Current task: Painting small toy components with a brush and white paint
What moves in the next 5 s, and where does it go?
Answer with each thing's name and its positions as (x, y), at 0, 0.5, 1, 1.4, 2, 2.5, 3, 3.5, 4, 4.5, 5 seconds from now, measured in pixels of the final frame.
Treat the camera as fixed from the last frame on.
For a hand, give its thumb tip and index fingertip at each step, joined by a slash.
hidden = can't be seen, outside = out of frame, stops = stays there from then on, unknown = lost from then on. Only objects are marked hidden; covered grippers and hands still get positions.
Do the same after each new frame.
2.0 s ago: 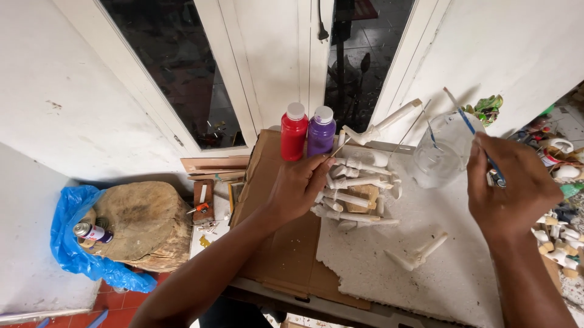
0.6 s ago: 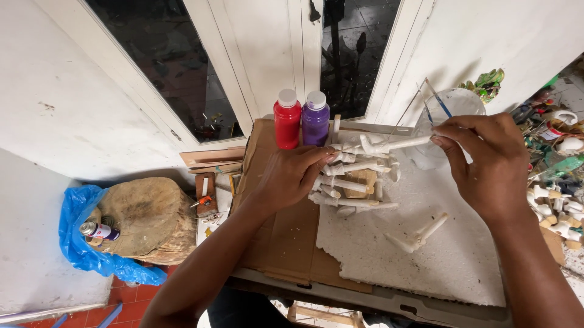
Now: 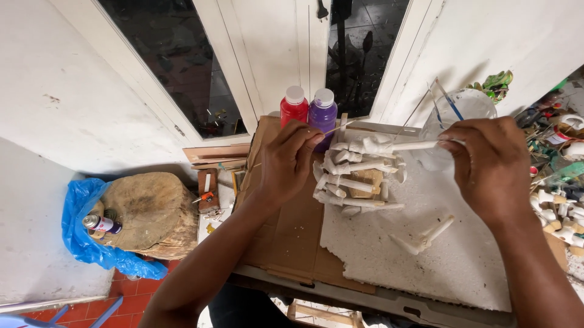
thin wooden skewer: (328, 132) (324, 128) (325, 132) (329, 138) (317, 163) (321, 164) (324, 162) (328, 162) (326, 160) (322, 158) (320, 158)
white wooden toy leg: (398, 147) (369, 154) (362, 158) stops
pale wooden toy leg: (428, 239) (428, 239) (428, 239) (428, 239) (428, 239) (421, 241) (400, 185) (396, 159) (391, 162) stops
left hand: (317, 135)/(320, 135) (308, 138)/(314, 133) (311, 141)/(316, 136) (316, 145)/(322, 139) (341, 163)/(342, 161) (343, 164)/(345, 162) (340, 160)/(343, 160) (335, 161)/(341, 160) (337, 162)/(341, 159) (335, 159)/(339, 157) (335, 158)/(338, 157)
right hand: (443, 137)/(444, 135) (417, 150)/(416, 150) (399, 157)/(400, 157) (407, 162)/(401, 154) (410, 219)/(415, 225) (439, 253)/(415, 238) (411, 205)/(402, 188) (395, 173)/(399, 161) (394, 173)/(392, 158) (397, 173)/(393, 154) (397, 175)/(394, 154)

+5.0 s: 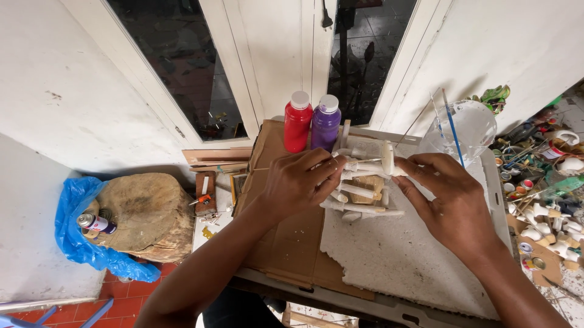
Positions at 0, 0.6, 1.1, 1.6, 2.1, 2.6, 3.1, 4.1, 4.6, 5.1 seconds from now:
blue-handled paintbrush: (454, 130) (454, 130) (454, 130) (454, 130) (454, 130) (502, 116) (524, 127) (498, 131) (490, 134) (521, 136)
thin wooden skewer: (324, 164) (324, 165) (323, 164) (317, 159) (317, 155) (318, 156) (318, 155) (324, 147) (322, 155) (320, 156)
pale wooden toy leg: (394, 168) (393, 169) (391, 170) (415, 155) (415, 150) (414, 154) (413, 148) (425, 125) (416, 135) (409, 133)
left hand: (338, 164)/(342, 164) (339, 165)/(342, 164) (341, 164)/(345, 162) (336, 157)/(335, 156) (333, 154)/(335, 150) (336, 154)/(336, 151) (334, 151)/(335, 149) (345, 145)/(347, 143) (343, 152)/(344, 150) (340, 152)/(342, 150)
right hand: (399, 183)/(397, 162) (399, 183)/(395, 163) (404, 182)/(392, 162) (470, 144)/(472, 132) (446, 165)/(466, 130) (525, 131)/(522, 123) (555, 128)/(546, 130) (495, 125)/(501, 136) (489, 133)/(495, 141) (534, 141)/(525, 151)

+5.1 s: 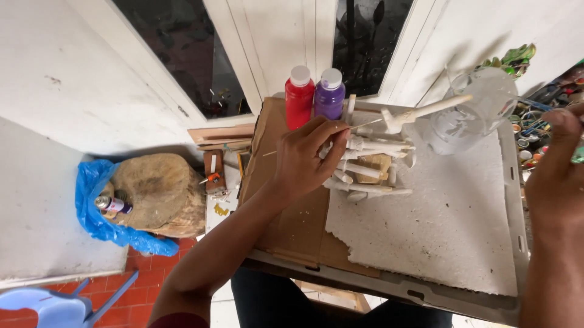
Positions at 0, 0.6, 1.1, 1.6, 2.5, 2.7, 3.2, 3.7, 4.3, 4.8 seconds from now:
blue-handled paintbrush: (547, 108) (467, 172) (455, 163) (468, 154) (454, 164) (460, 157) (467, 165) (465, 157) (467, 160) (469, 164)
pale wooden toy leg: (420, 112) (421, 95) (421, 90) (421, 93) (422, 97) (425, 99) (423, 98) (422, 94) stops
right hand: (561, 110)/(549, 121) (467, 179)/(459, 163) (446, 163)/(442, 152) (456, 156)/(451, 142) (441, 162)/(434, 147) (448, 153)/(440, 140) (451, 161)/(437, 148) (451, 155)/(436, 142) (451, 158)/(436, 147) (450, 159)/(435, 151)

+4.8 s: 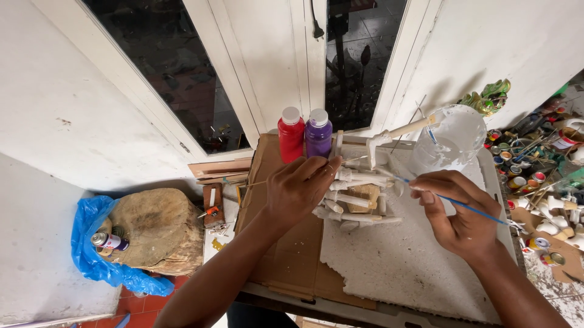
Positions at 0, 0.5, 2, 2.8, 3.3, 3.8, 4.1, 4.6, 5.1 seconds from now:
blue-handled paintbrush: (442, 196) (442, 183) (429, 188) (429, 186) (426, 190) (427, 191) (504, 175) (475, 126) (473, 123)
pale wooden toy leg: (397, 132) (398, 134) (392, 130) (389, 128) (387, 127) (388, 129) (389, 131) stops
left hand: (332, 164)/(338, 161) (333, 165)/(338, 162) (331, 163)/(331, 158) (328, 163)/(331, 156) (327, 163)/(330, 156) (328, 164)/(331, 156) (327, 162)/(329, 155) stops
right hand: (427, 191)/(413, 183) (432, 181)/(422, 168) (421, 186)/(412, 173) (421, 186)/(412, 173) (419, 189)/(409, 176) (416, 190)/(407, 176) (483, 155)/(477, 153) (462, 134)/(467, 137) (462, 130)/(472, 132)

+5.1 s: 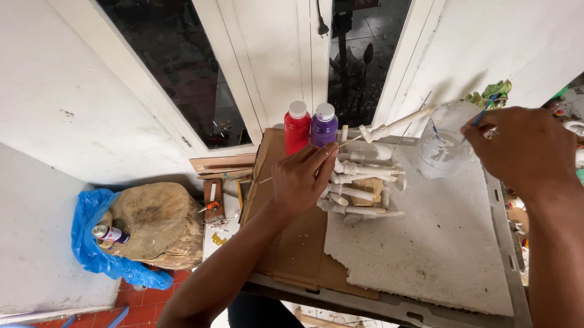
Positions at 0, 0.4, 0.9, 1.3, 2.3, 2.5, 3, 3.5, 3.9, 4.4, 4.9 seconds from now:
blue-handled paintbrush: (478, 119) (460, 177) (440, 181) (437, 185) (435, 189) (432, 187) (441, 189) stops
pale wooden toy leg: (394, 127) (396, 134) (399, 143) stops
right hand: (468, 126)/(476, 128) (439, 160)/(437, 157) (421, 171)/(414, 169) (419, 175)/(411, 171) (416, 178)/(408, 176) (415, 177)/(410, 174) (418, 176)/(410, 173) (418, 176)/(409, 173) (422, 176)/(412, 172) stops

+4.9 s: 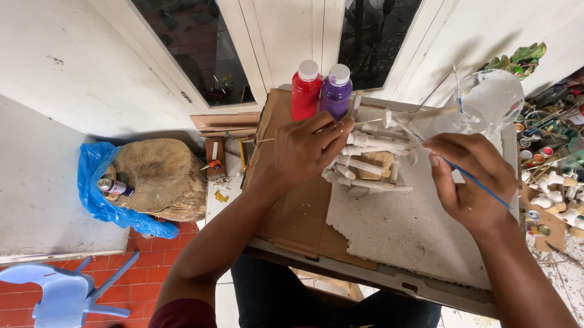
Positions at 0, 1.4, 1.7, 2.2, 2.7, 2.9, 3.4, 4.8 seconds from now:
blue-handled paintbrush: (456, 167) (449, 172) (447, 172) (463, 167) (433, 173) (435, 171) (431, 169) (531, 113)
pale wooden toy leg: (414, 117) (411, 109) (411, 110) (411, 107) (411, 107) (410, 107) (412, 105) (415, 90)
right hand: (439, 152)/(429, 144) (429, 154)/(423, 148) (429, 157)/(422, 149) (440, 151)/(432, 145) (417, 161)/(412, 151) (420, 158)/(413, 151) (421, 156)/(412, 150) (521, 114)/(524, 113)

